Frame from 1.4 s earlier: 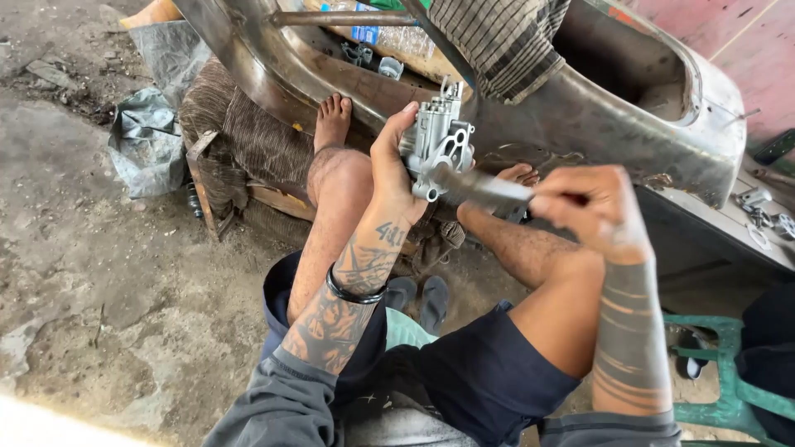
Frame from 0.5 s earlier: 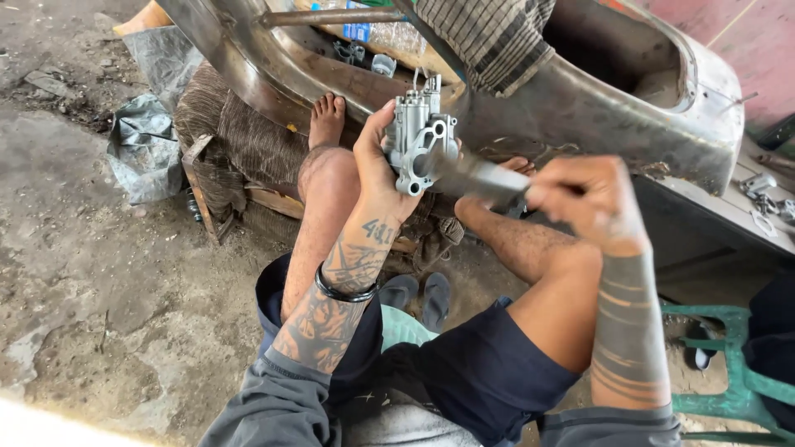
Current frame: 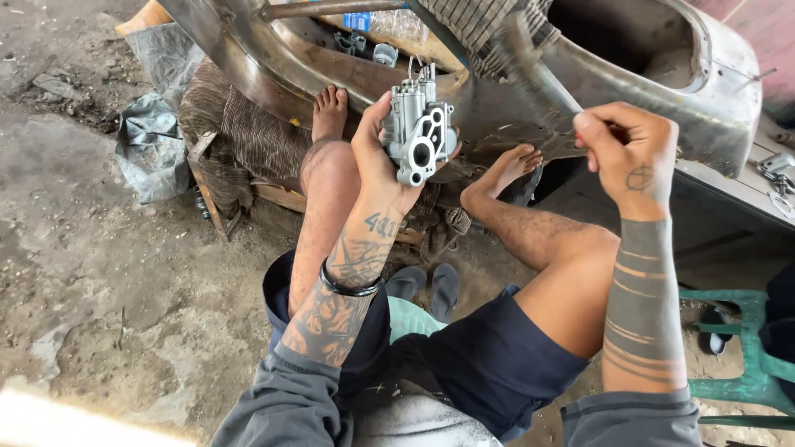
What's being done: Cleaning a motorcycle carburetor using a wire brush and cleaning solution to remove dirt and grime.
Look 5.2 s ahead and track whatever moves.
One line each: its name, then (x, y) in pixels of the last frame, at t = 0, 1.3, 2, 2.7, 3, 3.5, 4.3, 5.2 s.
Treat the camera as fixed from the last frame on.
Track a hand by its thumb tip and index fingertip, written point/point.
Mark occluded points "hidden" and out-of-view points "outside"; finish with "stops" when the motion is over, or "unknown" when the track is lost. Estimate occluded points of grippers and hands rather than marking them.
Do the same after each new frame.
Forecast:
red-handled wire brush: (555, 92) (534, 123) (512, 156) (555, 105) (566, 94) (523, 138) (532, 118) (501, 164)
left hand: (389, 98)/(425, 96) (402, 89)/(428, 100) (411, 97)/(433, 105) (406, 99)/(430, 110) (401, 97)/(423, 107) (402, 96)/(424, 105) (403, 102)/(423, 109) (397, 103)/(417, 111)
right hand: (580, 116)/(573, 130) (562, 141)/(558, 147) (540, 165)/(536, 169) (581, 122)/(574, 134) (591, 115)/(580, 123) (558, 154)/(547, 164) (567, 139)/(555, 143) (540, 165)/(531, 174)

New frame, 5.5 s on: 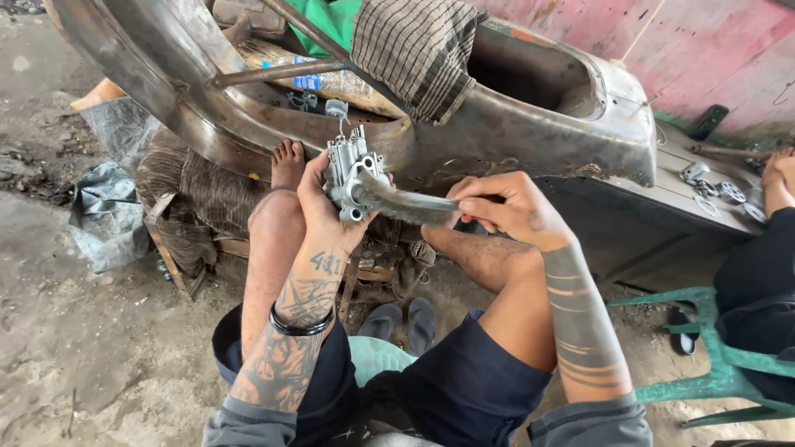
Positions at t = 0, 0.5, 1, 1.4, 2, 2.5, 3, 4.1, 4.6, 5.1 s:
red-handled wire brush: (426, 204) (467, 139) (430, 192) (449, 164) (435, 191) (472, 126) (421, 205) (442, 172) (461, 139) (435, 162)
right hand: (457, 203)/(449, 205) (491, 154)/(488, 156) (463, 191)/(456, 196) (478, 167)/(473, 176) (460, 200)/(456, 205) (494, 152)/(493, 151) (450, 208)/(446, 206) (471, 187)/(465, 184) (486, 161)/(485, 156) (468, 180)/(463, 177)

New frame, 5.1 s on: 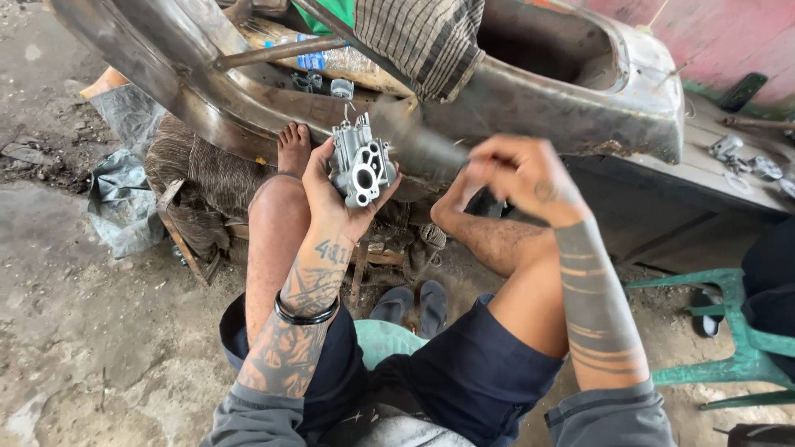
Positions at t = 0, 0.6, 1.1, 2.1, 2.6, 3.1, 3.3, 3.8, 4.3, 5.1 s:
red-handled wire brush: (441, 148) (447, 147) (428, 191) (447, 150) (432, 188) (468, 131) (448, 159) (451, 162) (459, 146) (643, 91)
right hand: (476, 167)/(471, 163) (477, 166)/(473, 161) (464, 200)/(461, 193) (476, 168)/(472, 163) (465, 197)/(462, 190) (494, 153)/(493, 146) (472, 174)/(470, 168) (479, 179)/(476, 173) (487, 161)/(484, 160) (607, 116)/(629, 112)

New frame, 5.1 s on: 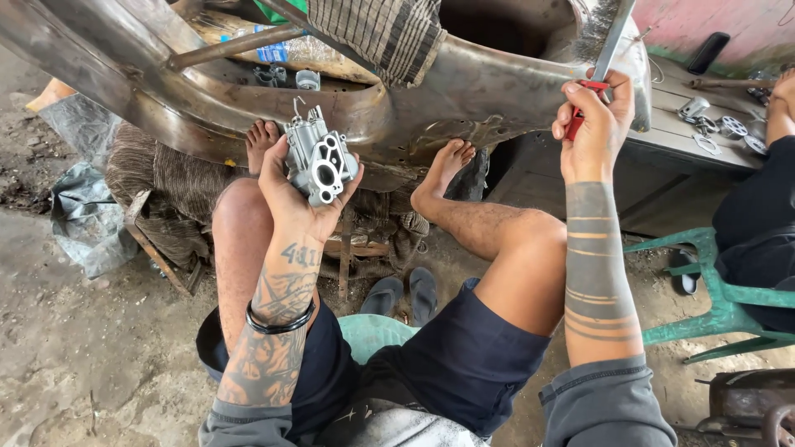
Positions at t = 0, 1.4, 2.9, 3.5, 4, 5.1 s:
red-handled wire brush: (604, 60) (568, 62) (409, 135) (418, 130) (398, 180) (421, 127)
right hand: (570, 88)/(592, 83) (541, 86)/(551, 81) (438, 155)/(427, 148) (449, 148)/(438, 136) (437, 188)/(427, 177) (450, 146)/(448, 135)

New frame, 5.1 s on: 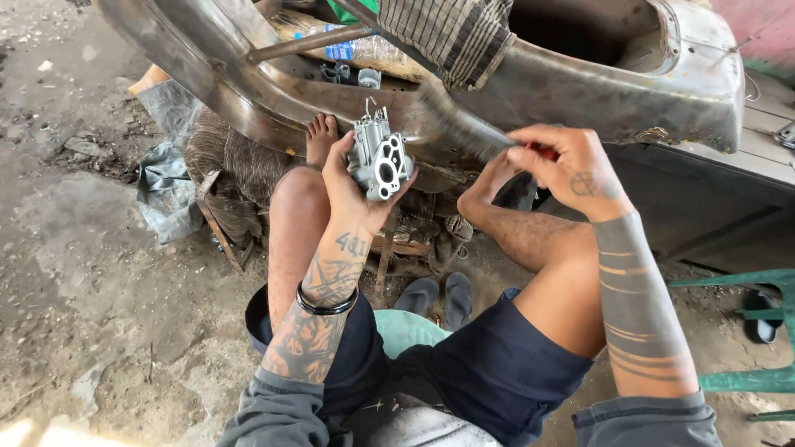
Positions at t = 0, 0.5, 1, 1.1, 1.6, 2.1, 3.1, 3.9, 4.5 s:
red-handled wire brush: (483, 130) (474, 134) (452, 174) (482, 129) (460, 163) (475, 153) (458, 185) (485, 139) (484, 134)
left hand: (353, 130)/(375, 138) (357, 131)/(377, 137) (353, 133)/(373, 143) (353, 130)/(373, 140) (359, 133)/(382, 141) (368, 138)/(389, 142) (355, 132)/(380, 139) stops
right hand: (512, 152)/(510, 141) (508, 157)/(499, 143) (485, 186)/(470, 176) (509, 150)/(501, 137) (494, 180)/(484, 168) (506, 175)/(496, 161) (498, 197)/(488, 184) (512, 157)/(508, 147) (519, 155)/(511, 142)

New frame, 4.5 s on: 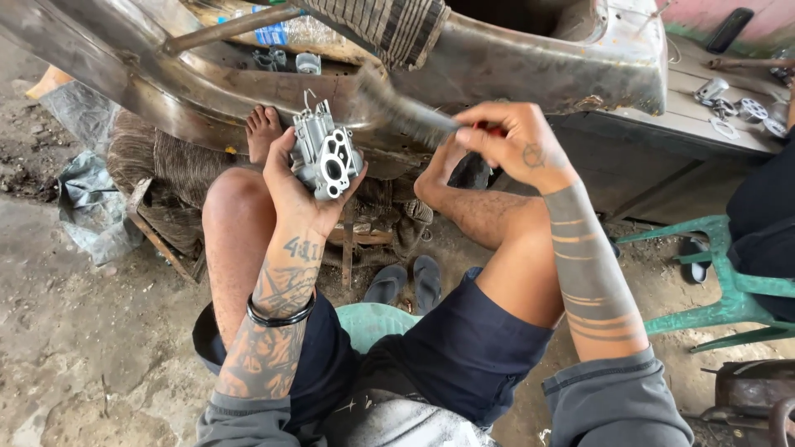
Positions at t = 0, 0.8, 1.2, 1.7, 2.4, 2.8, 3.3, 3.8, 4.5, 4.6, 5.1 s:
red-handled wire brush: (427, 117) (409, 172) (410, 160) (431, 124) (408, 172) (420, 124) (401, 167) (414, 149) (414, 156) (428, 121) (428, 120)
right hand: (464, 136)/(455, 123) (443, 177)/(435, 165) (442, 170)/(436, 157) (459, 138)/(455, 130) (442, 176)/(434, 164) (452, 140)/(448, 133) (438, 173)/(432, 160) (448, 160)/(439, 151) (442, 167)/(433, 155) (460, 140)/(455, 125) (454, 139)/(455, 125)

